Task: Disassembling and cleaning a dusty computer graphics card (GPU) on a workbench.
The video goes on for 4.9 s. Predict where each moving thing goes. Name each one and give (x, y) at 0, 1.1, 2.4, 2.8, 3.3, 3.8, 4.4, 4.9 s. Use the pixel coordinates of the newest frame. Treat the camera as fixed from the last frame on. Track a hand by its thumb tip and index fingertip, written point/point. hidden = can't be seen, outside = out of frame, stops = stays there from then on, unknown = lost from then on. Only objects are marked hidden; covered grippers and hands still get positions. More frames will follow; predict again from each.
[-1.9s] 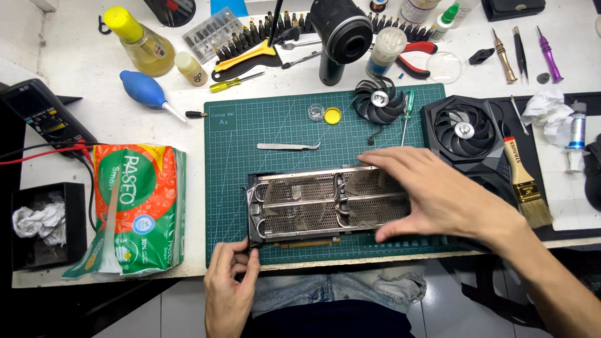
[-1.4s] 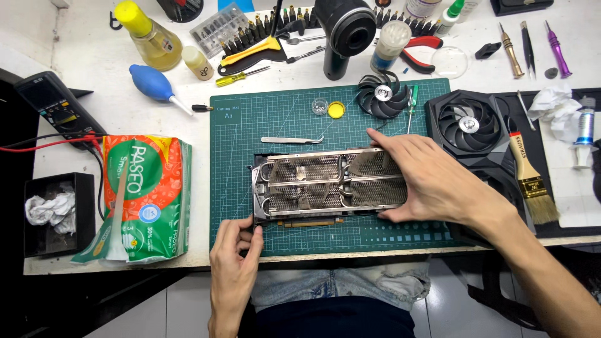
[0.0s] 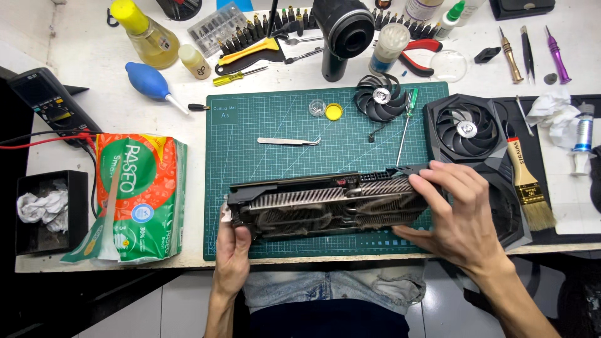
graphics card with exposed heatsink: (329, 205) (330, 232) (320, 193) (323, 193) (319, 191) stops
wooden-handled paintbrush: (522, 175) (522, 175) (522, 175) (522, 175) (522, 175) (524, 172) (493, 172) (409, 154)
left hand: (241, 229)/(233, 196) (230, 254)/(240, 215) (243, 194)/(247, 195) (243, 197)/(240, 184) (182, 216)/(209, 221) (175, 233)/(223, 230) (282, 205)/(290, 201) (322, 199)/(325, 187)
right hand: (389, 221)/(415, 177) (428, 242)/(437, 235) (378, 230)/(380, 140) (393, 234)/(406, 134) (563, 194)/(558, 191) (520, 190)/(532, 170) (467, 188)/(480, 168) (390, 167)/(396, 148)

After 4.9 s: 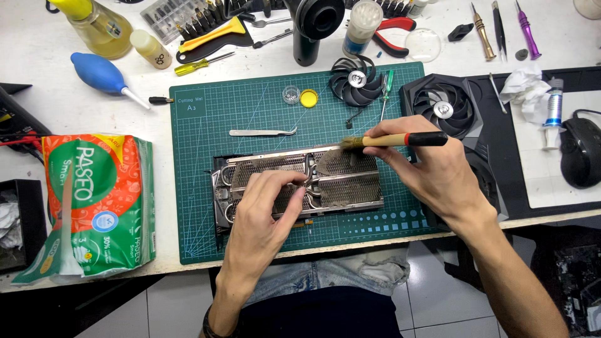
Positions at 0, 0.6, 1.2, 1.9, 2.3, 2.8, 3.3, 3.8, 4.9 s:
wooden-handled paintbrush: (390, 141) (403, 136) (352, 152) (362, 160) (381, 137) (379, 145) (381, 181) (375, 177) (379, 169)
black box holding crumpled tissues: (19, 225) (19, 225) (19, 225) (19, 225) (19, 225) (19, 225) (19, 225) (19, 225) outside
left hand: (303, 193)/(304, 180) (303, 194)/(304, 181) (284, 196)/(285, 184) (278, 196)/(279, 183) (287, 196)/(288, 182) (291, 195)/(291, 183) (293, 195)/(294, 183) (151, 228)/(150, 215) outside
right hand: (371, 155)/(376, 135) (373, 155)/(381, 132) (347, 173)/(345, 154) (354, 179)/(349, 165) (368, 159)/(371, 140) (370, 166)/(372, 146) (368, 200)/(367, 178) (361, 195)/(358, 176) (369, 186)/(370, 165)

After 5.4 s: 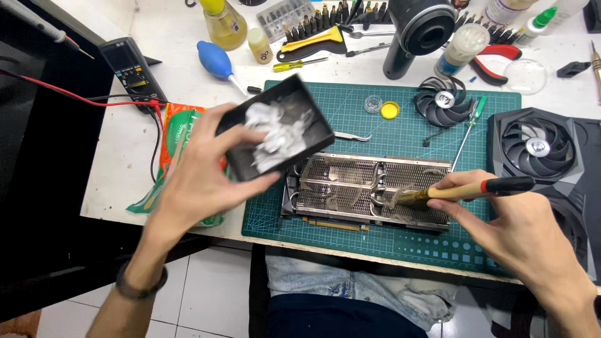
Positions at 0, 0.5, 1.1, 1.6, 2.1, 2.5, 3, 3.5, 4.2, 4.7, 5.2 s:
wooden-handled paintbrush: (460, 192) (467, 189) (458, 195) (456, 199) (440, 215) (437, 247) (440, 254) (437, 262) (461, 244) (461, 196) (538, 163)
black box holding crumpled tissues: (274, 129) (308, 90) (303, 92) stops
left hand: (269, 178)/(259, 141) (307, 129)/(298, 95) (367, 204)/(375, 182) (371, 214)/(378, 192) (382, 214)/(387, 190) (381, 206)/(386, 193) (380, 201)/(383, 192) (385, 204)/(387, 193) (387, 197)/(387, 191) (386, 194)/(391, 183) (408, 191)/(415, 173)
right hand: (441, 209)/(445, 192) (445, 205)/(449, 187) (436, 216)/(436, 201) (430, 216)/(428, 196) (425, 221)/(421, 203) (429, 242)/(417, 226) (434, 243)/(419, 230) (427, 245)/(419, 237) (440, 229)/(435, 216) (441, 198)/(446, 184) (495, 164)/(511, 155)

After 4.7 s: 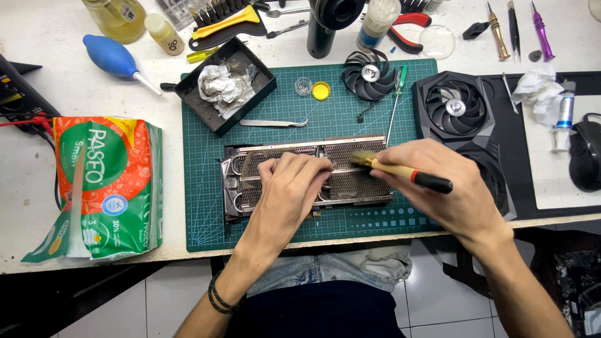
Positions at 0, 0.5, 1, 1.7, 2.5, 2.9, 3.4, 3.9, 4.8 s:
wooden-handled paintbrush: (396, 171) (456, 127) (466, 125) (517, 143) (515, 162) (521, 170) (504, 182) (512, 188) (496, 164)
black box holding crumpled tissues: (225, 85) (225, 85) (225, 85) (225, 85) (225, 85) (225, 85) (225, 86) (225, 82) (4, 219)
left hand: (329, 180)/(332, 169) (349, 173)/(352, 155) (370, 164)/(372, 145) (314, 131)/(321, 127) (215, 57)/(236, 41) (221, 58)/(221, 51) (234, 96)/(231, 78) (242, 115)/(201, 36) (34, 220)/outside
right hand: (379, 176)/(381, 161) (421, 133)/(434, 122) (454, 126)/(457, 117) (513, 145)/(514, 136) (512, 159)/(513, 152) (517, 174)/(517, 163) (503, 180)/(503, 172) (500, 186)/(496, 181) (479, 158)/(485, 152)

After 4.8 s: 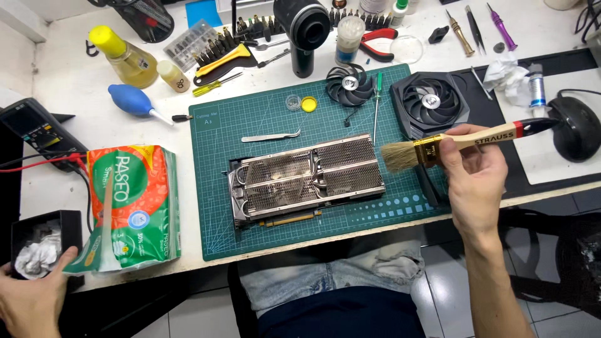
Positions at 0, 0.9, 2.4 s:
wooden-handled paintbrush: (462, 142) (459, 150) (437, 163)
left hand: (71, 249)/(16, 266) (304, 254)/(278, 238) (258, 237)/(233, 232)
right hand: (446, 139)/(452, 134) (451, 143)/(450, 142) (431, 158)/(423, 154)

